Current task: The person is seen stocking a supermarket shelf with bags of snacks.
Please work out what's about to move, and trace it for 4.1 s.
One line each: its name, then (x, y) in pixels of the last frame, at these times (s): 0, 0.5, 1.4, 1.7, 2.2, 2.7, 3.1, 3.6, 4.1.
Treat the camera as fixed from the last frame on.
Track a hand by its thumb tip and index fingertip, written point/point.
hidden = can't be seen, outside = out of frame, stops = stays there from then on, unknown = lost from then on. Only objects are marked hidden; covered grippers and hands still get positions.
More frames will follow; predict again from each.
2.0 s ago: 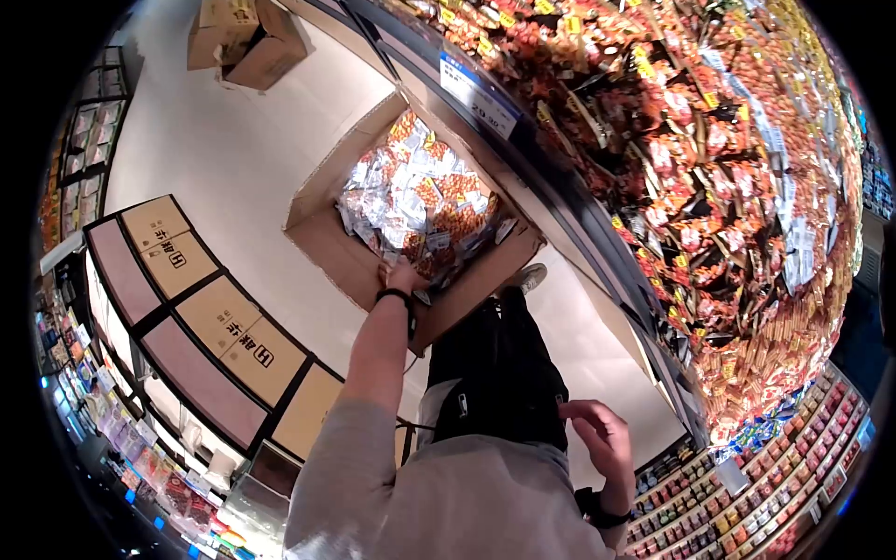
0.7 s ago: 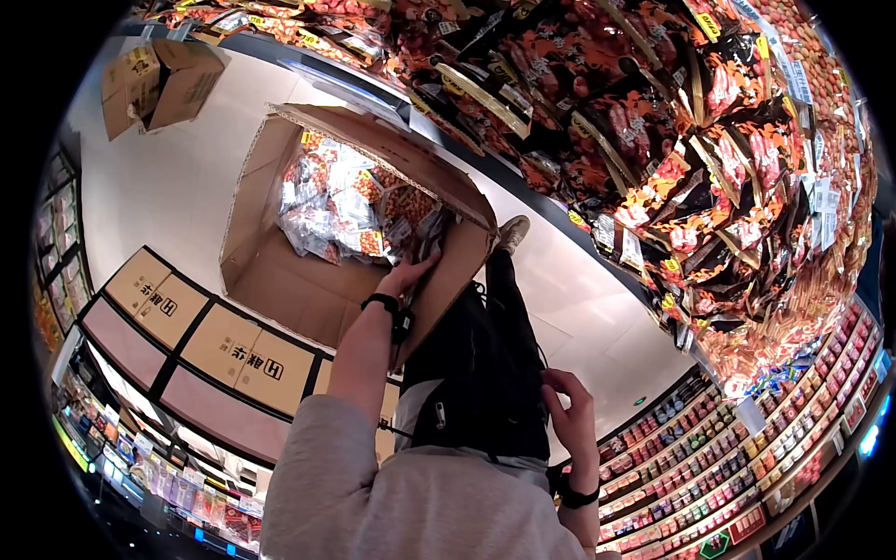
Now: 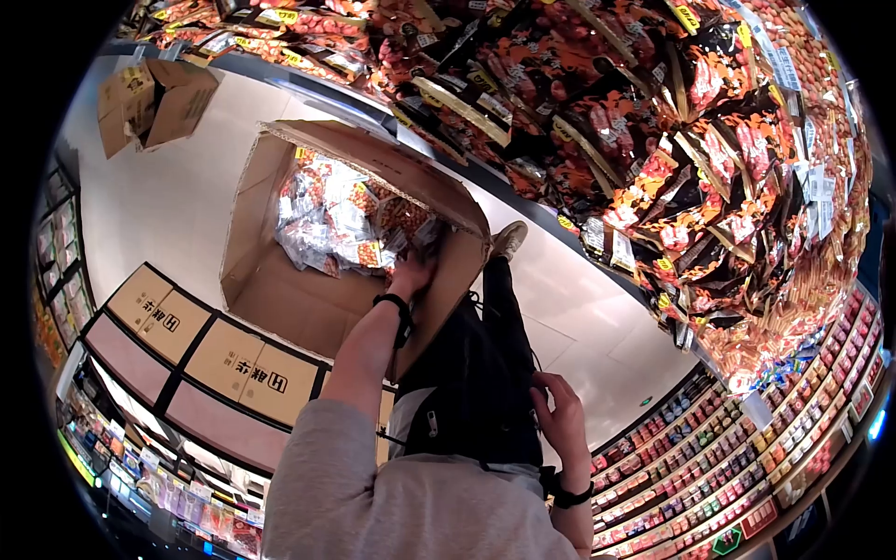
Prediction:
orange and silver snack bag: hidden hidden (329, 255) (342, 319) (570, 504) (709, 487) (713, 494) (790, 463) (875, 369)
orange and silver snack bag: hidden hidden (279, 277) (281, 357) (471, 510) (647, 479) (649, 478) (561, 418) (611, 287)
bunch of orange snack bags: hidden (394, 286) (341, 329) (364, 393) (520, 520) (621, 504) (610, 508) (562, 473) (573, 420)
left hand: (431, 263)/(412, 240) (407, 271)/(396, 257) (309, 302)/(307, 283) (329, 381)/(320, 352) (509, 523)/(492, 483) (644, 499)/(642, 460) (642, 507)/(648, 446) (568, 464)/(587, 403) (598, 393)/(608, 310)

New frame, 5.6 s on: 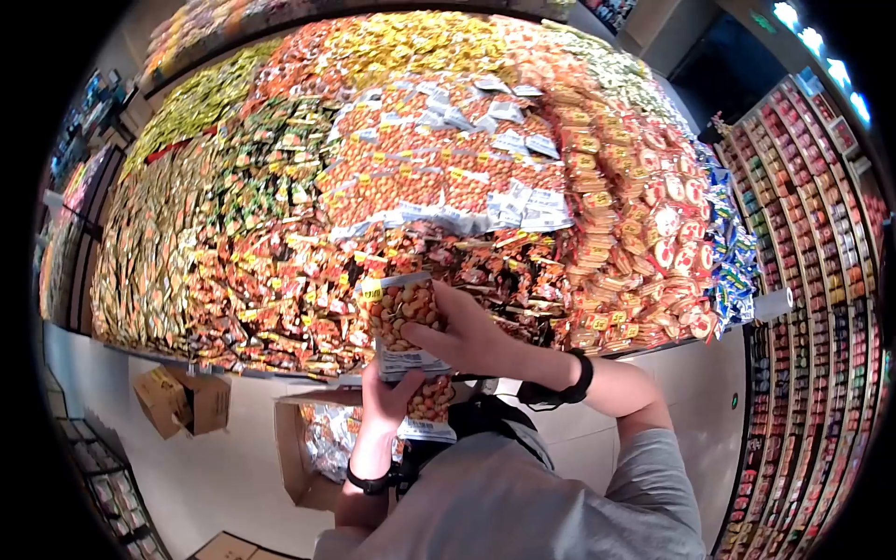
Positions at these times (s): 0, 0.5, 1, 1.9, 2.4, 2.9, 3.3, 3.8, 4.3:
orange and silver snack bag: (405, 322) (473, 210) (528, 110) (520, 115) (516, 113) hidden hidden hidden hidden
orange and silver snack bag: hidden (386, 338) (371, 365) (387, 364) (379, 376) (395, 346) (409, 352) (472, 124) (503, 161)
bunch of orange snack bags: (430, 406) (425, 385) (418, 389) (436, 383) (427, 398) (434, 389) (429, 417) (401, 411) (398, 404)
left hand: (413, 370)/(410, 346) (406, 356)/(401, 339) (393, 370)/(376, 358) (413, 366)/(396, 357) (402, 375)/(384, 362) (413, 358)/(413, 342) (418, 371)/(425, 347) (391, 373)/(394, 349) (381, 362)/(377, 340)
right hand: (401, 329)/(395, 303) (503, 189)/(488, 187) (527, 115)/(539, 103) (526, 131)/(526, 132) (521, 118)/(531, 109) (520, 221)/(505, 187) (470, 373)/(430, 369) (507, 136)/(492, 117) (500, 174)/(500, 150)

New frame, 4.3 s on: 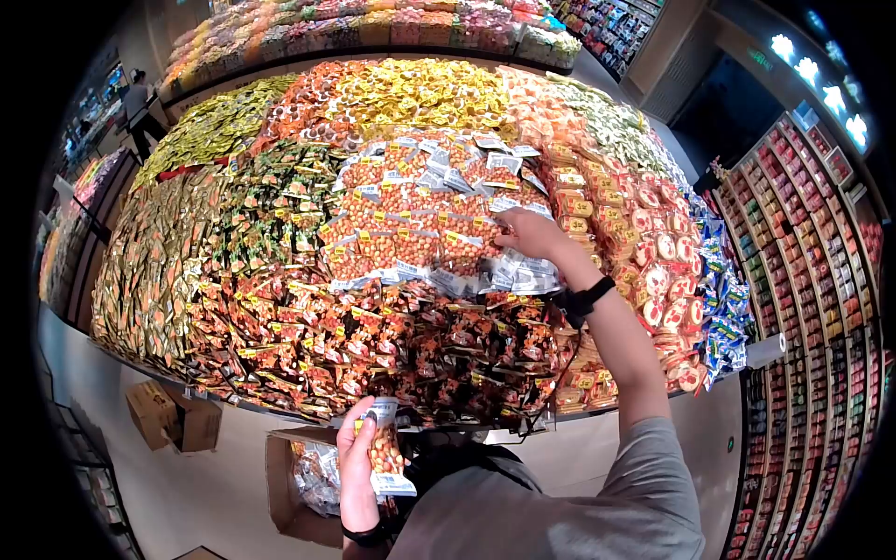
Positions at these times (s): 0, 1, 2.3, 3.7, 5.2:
orange and silver snack bag: (501, 224) (510, 170) (491, 189) (503, 156) hidden
bunch of orange snack bags: (386, 449) (405, 456) (422, 464) (372, 398) (423, 355)
left hand: (373, 410)/(370, 389) (380, 429)/(371, 409) (396, 424)/(387, 404) (370, 396)/(327, 370) (417, 365)/(406, 356)
right hand: (496, 238)/(499, 213) (518, 155)/(518, 163) (490, 197)/(497, 177) (502, 162)/(507, 153) (457, 355)/(431, 310)

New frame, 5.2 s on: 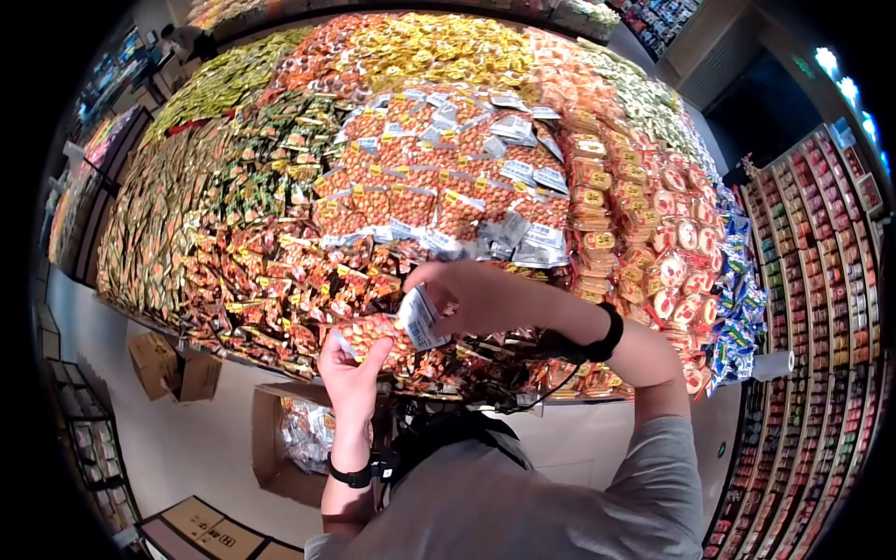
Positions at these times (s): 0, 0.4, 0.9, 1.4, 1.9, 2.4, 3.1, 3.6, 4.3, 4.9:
bunch of orange snack bags: (389, 330) (449, 209) (491, 145) (503, 149) (503, 149) hidden hidden hidden hidden hidden
left hand: (386, 340)/(375, 328) (375, 337)/(362, 317) (340, 374)/(334, 364) (350, 373)/(344, 357) (336, 382)/(335, 374) (346, 455)/(340, 444) (315, 423)/(303, 429) (306, 395)/(299, 402) (317, 402)/(303, 401) (302, 403)/(292, 397)
right hand: (426, 335)/(402, 281) (483, 193)/(487, 197) (497, 161)/(512, 158) (549, 180)/(564, 177) (500, 474)/(502, 448) (496, 541)/(478, 524) (453, 517)/(446, 502) (434, 465)/(435, 459) (416, 467)/(419, 459) (421, 473)/(424, 465)

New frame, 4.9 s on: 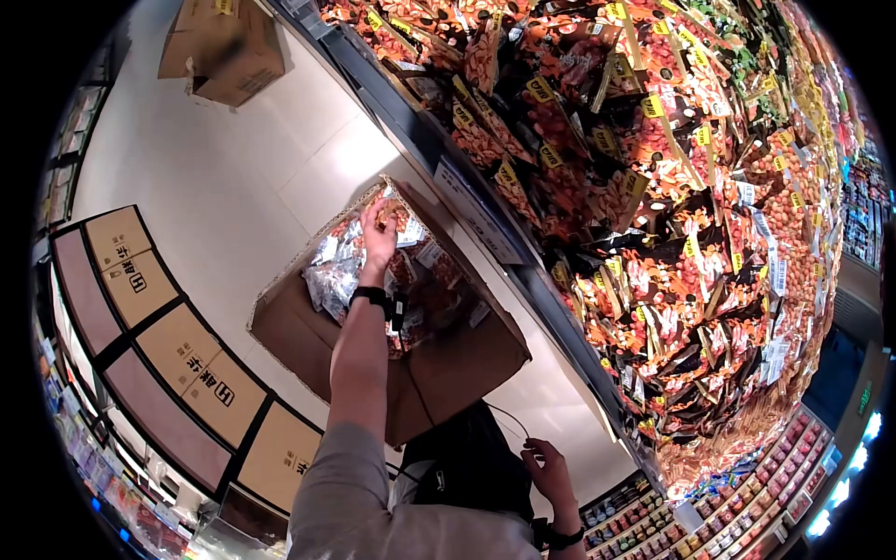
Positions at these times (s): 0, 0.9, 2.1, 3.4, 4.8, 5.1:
orange and silver snack bag: hidden (468, 407) (730, 495) (847, 350) (853, 325) (860, 257)
orange and silver snack bag: hidden (487, 447) (671, 524) (703, 462) (732, 445) (724, 434)
bunch of orange snack bags: (395, 224) (437, 430) (689, 507) (726, 429) (737, 434) (727, 424)
left hand: (391, 216)/(384, 199) (451, 448)/(460, 425) (693, 513)/(709, 479) (722, 437)/(741, 407) (753, 419)/(763, 387) (744, 410)/(748, 376)
right hand: (524, 450)/(529, 439) (575, 500)/(582, 481) (722, 523)/(749, 493) (850, 361)/(845, 344) (857, 334)/(849, 321) (858, 256)/(854, 255)

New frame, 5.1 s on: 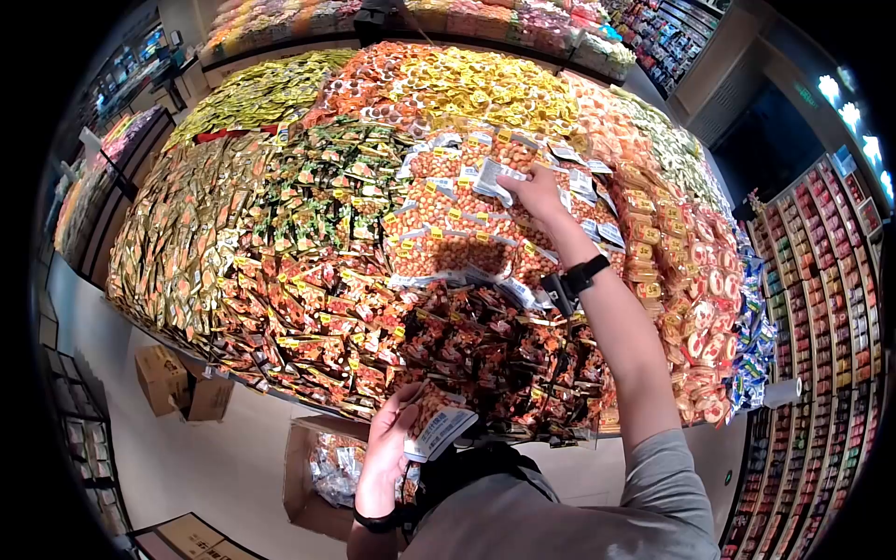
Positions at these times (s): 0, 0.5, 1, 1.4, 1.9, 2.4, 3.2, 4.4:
orange and silver snack bag: (504, 167) (463, 178) hidden hidden hidden hidden hidden hidden
orange and silver snack bag: (438, 421) (420, 428) (432, 409) (443, 375) (468, 391) (503, 217) (518, 183) hidden
bunch of orange snack bags: (424, 417) (408, 424) (414, 409) (395, 372) (425, 399) (409, 392) (410, 409) (595, 206)
left hand: (415, 405)/(419, 385) (400, 409)/(400, 388) (400, 397)/(381, 367) (393, 386)/(384, 371) (423, 397)/(423, 388) (390, 375)/(387, 375) (394, 389)/(391, 386) (414, 400)/(393, 370)
right hand: (494, 175)/(506, 171) (454, 198)/(471, 203) (439, 275)/(440, 263) (446, 388)/(440, 354) (474, 400)/(468, 375) (526, 202)/(527, 185) (524, 189)/(535, 199) (618, 213)/(620, 195)

